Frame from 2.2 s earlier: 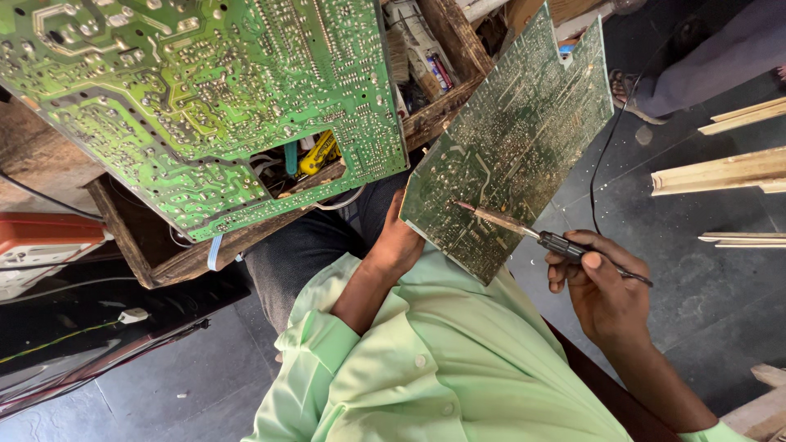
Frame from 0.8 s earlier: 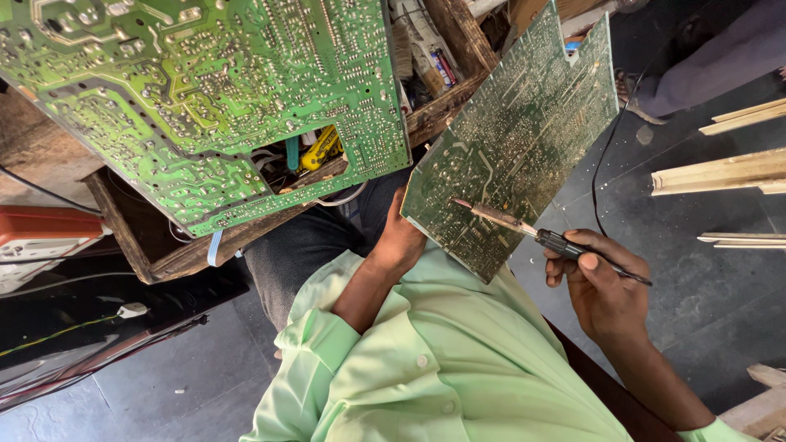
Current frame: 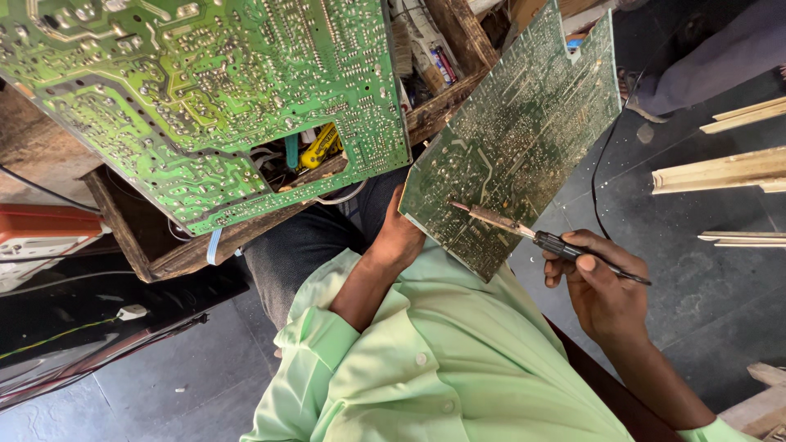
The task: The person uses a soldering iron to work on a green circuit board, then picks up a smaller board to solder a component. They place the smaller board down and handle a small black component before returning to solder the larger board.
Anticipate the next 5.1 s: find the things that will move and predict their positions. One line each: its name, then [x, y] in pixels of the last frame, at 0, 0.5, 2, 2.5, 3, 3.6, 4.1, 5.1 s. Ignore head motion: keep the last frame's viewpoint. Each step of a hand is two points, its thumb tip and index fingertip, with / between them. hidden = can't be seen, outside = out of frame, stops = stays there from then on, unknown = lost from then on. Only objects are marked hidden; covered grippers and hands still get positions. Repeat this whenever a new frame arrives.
soldering iron with black handle: [538, 237] [538, 234] [543, 233] [538, 233] [538, 234] [539, 245] [687, 157] outside
smaller dark green circuit board: [512, 144] [512, 145] [516, 145] [515, 145] [515, 144] [506, 149] [500, 154] [510, 177]
left hand: [424, 206]/[423, 181] [421, 206]/[424, 181] [428, 202]/[425, 178] [430, 198]/[433, 179] [423, 200]/[432, 171] [407, 184]/[425, 168] [406, 171]/[435, 165] [447, 212]/[440, 176]
right hand: [591, 261]/[569, 240] [591, 258]/[570, 236] [596, 257]/[575, 236] [592, 257]/[571, 236] [592, 257]/[571, 236] [598, 258]/[574, 243] [748, 180]/[711, 179] outside

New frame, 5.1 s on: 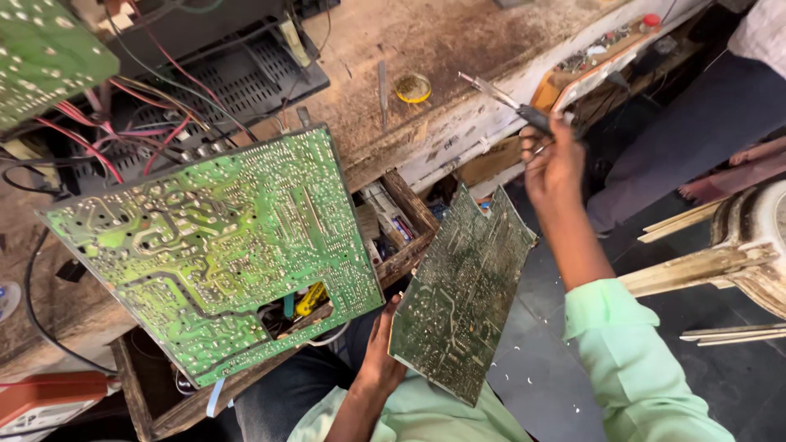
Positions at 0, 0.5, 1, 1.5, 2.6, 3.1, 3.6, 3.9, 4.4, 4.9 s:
soldering iron with black handle: [521, 110] [599, 34] hidden hidden hidden hidden hidden hidden hidden hidden
smaller dark green circuit board: [461, 295] [456, 301] [458, 285] [458, 291] [501, 285] [533, 295] [600, 297] [501, 296] hidden hidden
small black component: hidden hidden hidden hidden hidden hidden hidden [436, 282] [429, 289] [419, 337]
left hand: [414, 331]/[403, 300] [387, 308]/[408, 305] [395, 322]/[404, 306] [392, 311]/[410, 295] [398, 305]/[408, 299] [410, 295]/[432, 290] [416, 269]/[429, 278] [419, 279]/[432, 279] [415, 299]/[419, 285] [423, 351]/[429, 326]
right hand: [563, 118]/[548, 119] [648, 38]/[630, 47] [564, 76]/[559, 86] unknown

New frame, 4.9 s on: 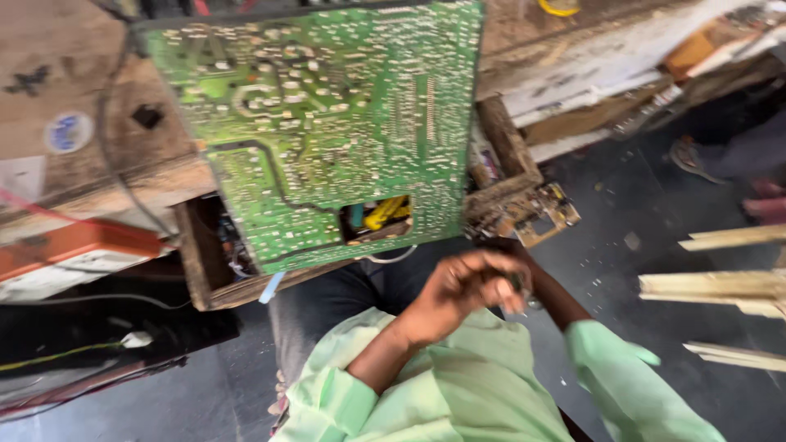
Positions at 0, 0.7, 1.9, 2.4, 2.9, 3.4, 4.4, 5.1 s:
small black component: [516, 282] [419, 310] [433, 316] [410, 314] [403, 311] [401, 288] stops
thin flat metal blade: outside outside outside outside hidden hidden hidden [419, 288]
left hand: [516, 298]/[531, 275] [418, 331]/[407, 302] [426, 331]/[421, 307] [414, 316]/[412, 302] [396, 304]/[404, 298] [404, 299]/[406, 288] [405, 305]/[407, 291] [407, 305]/[410, 284]
right hand: [477, 257]/[468, 244] [445, 326]/[436, 291] [441, 328]/[442, 315] [479, 263]/[476, 254] [526, 67]/[514, 65] [447, 295]/[440, 289] [440, 296]/[423, 279] [430, 300]/[416, 282]

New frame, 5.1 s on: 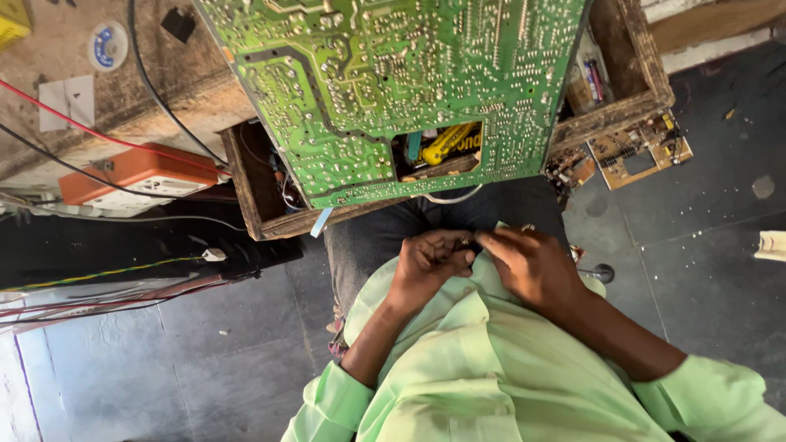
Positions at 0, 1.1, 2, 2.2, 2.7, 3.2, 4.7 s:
left hand: [467, 256]/[472, 234] [469, 259]/[472, 243] [469, 261]/[470, 243] [467, 261]/[470, 241] [483, 264]/[468, 248] stops

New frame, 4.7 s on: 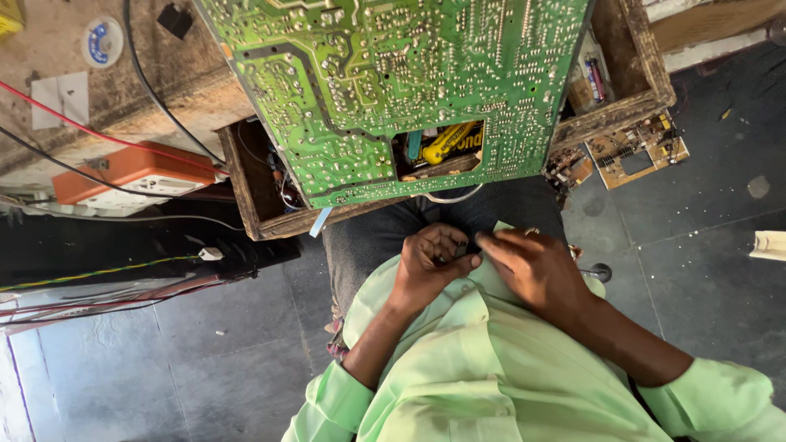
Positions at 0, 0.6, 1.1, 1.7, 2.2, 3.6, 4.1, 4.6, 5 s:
small black component: [467, 252] [466, 252] [470, 233] [470, 240] [470, 241] [468, 239] [458, 237] [457, 236] [460, 242]
left hand: [480, 260]/[467, 244] [478, 260]/[469, 243] [460, 243]/[477, 224] [467, 249]/[479, 227] [463, 246]/[468, 241] [460, 242]/[474, 236] [449, 234]/[474, 229] [446, 237]/[475, 229] [450, 241]/[478, 230]

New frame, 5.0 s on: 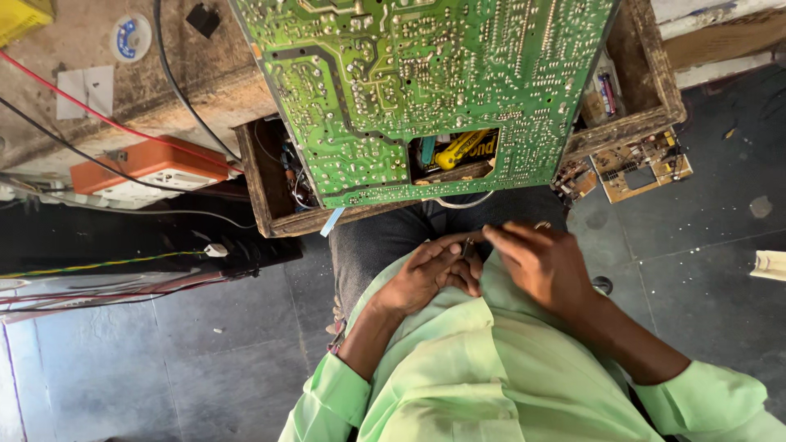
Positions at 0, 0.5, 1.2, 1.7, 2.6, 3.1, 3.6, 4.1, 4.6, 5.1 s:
large green circuit board with cutout: [422, 61] [422, 61] [422, 61] [422, 61] [422, 61] [422, 61] [411, 7] [337, 69] [358, 83] [322, 71]
small black component: [465, 247] [464, 243] [465, 246] [462, 250] [468, 242] [449, 253] hidden hidden hidden hidden
wooden drawer: [457, 146] [457, 146] [457, 146] [457, 146] [457, 146] [457, 146] [457, 146] [443, 136] [457, 170] [458, 166]
left hand: [456, 246]/[484, 235] [453, 246]/[473, 236] [453, 247]/[475, 230] [450, 248]/[473, 244] [452, 230]/[474, 236] [442, 217]/[475, 221] [375, 216]/[404, 242] [121, 220]/[163, 208] [125, 201]/[174, 220] [119, 196]/[176, 230]
right hand: [503, 252]/[488, 227] [493, 257]/[481, 236] [497, 254]/[487, 233] [494, 249]/[491, 234] [708, 106]/[713, 82] outside unknown

